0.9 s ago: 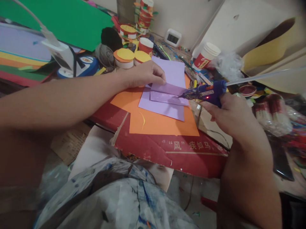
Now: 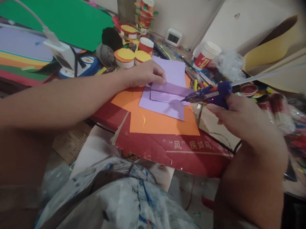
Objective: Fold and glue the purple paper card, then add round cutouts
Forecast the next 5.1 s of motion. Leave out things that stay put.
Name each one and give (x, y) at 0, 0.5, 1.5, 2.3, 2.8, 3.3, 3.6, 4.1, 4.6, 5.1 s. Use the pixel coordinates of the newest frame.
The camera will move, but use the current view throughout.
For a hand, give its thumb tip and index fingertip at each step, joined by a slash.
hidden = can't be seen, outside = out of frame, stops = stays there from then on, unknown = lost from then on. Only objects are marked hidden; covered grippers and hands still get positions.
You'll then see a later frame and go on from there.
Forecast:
blue hot glue gun: (212, 94) (214, 96) (182, 94) (215, 92) (207, 94) (211, 93) (202, 93) (206, 91) (201, 93) (210, 95)

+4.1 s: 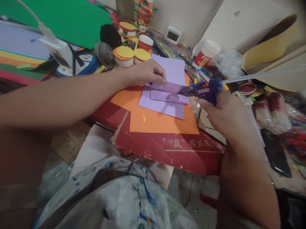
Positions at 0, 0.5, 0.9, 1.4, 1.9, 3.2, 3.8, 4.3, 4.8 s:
blue hot glue gun: (206, 90) (201, 92) (209, 94) (188, 94) (183, 91) (213, 96) (226, 104) (246, 120) (240, 126)
left hand: (162, 85)/(162, 86) (162, 85)/(161, 85) (162, 85)/(161, 86) (162, 86)/(161, 86) (163, 85)/(162, 87) (162, 86)/(162, 88) (170, 76)/(164, 88) (162, 93)/(163, 90) (163, 97)/(167, 92)
right hand: (198, 100)/(202, 105) (195, 103)/(200, 109) (204, 105)/(214, 112) (183, 103)/(183, 104) (176, 99)/(175, 96) (205, 104)/(208, 110) (210, 111)/(209, 113) (241, 127)/(240, 122) (232, 109)/(223, 98)

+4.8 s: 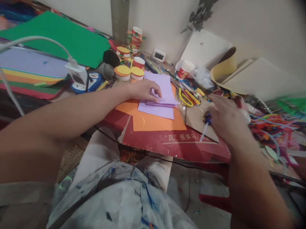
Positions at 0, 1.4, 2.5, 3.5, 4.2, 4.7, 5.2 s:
folded purple paper card: (163, 91) (159, 87) (160, 90) (157, 89) (160, 90) (156, 88) (160, 99)
left hand: (157, 103)/(159, 99) (158, 107)/(161, 91) (161, 100)/(162, 87) (159, 107)/(157, 92) (159, 108)/(158, 91) (150, 80)/(152, 76) (153, 89)/(152, 82)
right hand: (207, 109)/(200, 102) (154, 108)/(163, 94) (168, 97)/(174, 86) (156, 93)/(162, 86) (161, 101)/(170, 95) (147, 98)/(156, 91) (150, 109)/(149, 99)

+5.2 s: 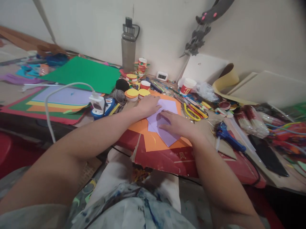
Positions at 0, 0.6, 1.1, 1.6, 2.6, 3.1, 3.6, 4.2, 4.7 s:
folded purple paper card: (167, 114) (163, 110) (162, 110) (166, 98) (169, 108) (169, 109) (170, 109) (167, 108) (165, 108)
left hand: (160, 106)/(158, 99) (149, 91)/(151, 91) (151, 101)/(153, 96) (161, 90)/(161, 89) (161, 118)/(162, 118) (161, 115)/(163, 116) (159, 115)/(160, 115) (160, 119)/(160, 116) (157, 115)/(158, 116)
right hand: (159, 125)/(157, 116) (199, 89)/(193, 86) (163, 112)/(165, 106) (173, 105)/(166, 101) (177, 119)/(173, 122) (179, 118)/(176, 120) (175, 115)/(176, 120) (171, 117)/(170, 117) (166, 117)/(166, 116)

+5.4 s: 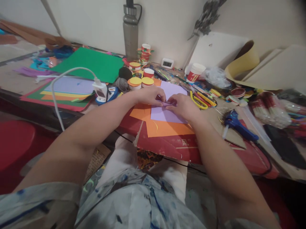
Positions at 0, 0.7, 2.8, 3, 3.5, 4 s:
blue hot glue gun: (236, 124) (233, 122) hidden (204, 97) (187, 101) (193, 100)
folded purple paper card: (170, 93) (175, 99) (172, 96) (171, 95) (172, 94) (172, 96)
left hand: (162, 106)/(162, 106) (169, 107)/(167, 106) (169, 101)/(166, 104) (168, 101)/(166, 104) (169, 101)/(170, 102) (169, 100)/(170, 102)
right hand: (166, 108)/(167, 103) (234, 127)/(237, 120) unknown

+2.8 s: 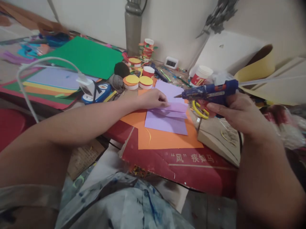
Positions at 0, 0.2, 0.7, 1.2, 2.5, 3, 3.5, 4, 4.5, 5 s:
blue hot glue gun: hidden (207, 107) (187, 109) (194, 109) (200, 110) (210, 110) (196, 110) (184, 110) (175, 108) (171, 108)
folded purple paper card: (172, 101) (171, 99) (172, 98) (172, 101) (172, 100) (172, 100) (173, 98) (171, 98) (170, 95) (170, 94)
left hand: (167, 106)/(164, 109) (167, 105)/(164, 109) (168, 106)/(169, 107) (168, 104)/(168, 106) (167, 105)/(168, 106) (167, 105)/(168, 106) (167, 105)/(168, 106) (162, 104)/(162, 105) stops

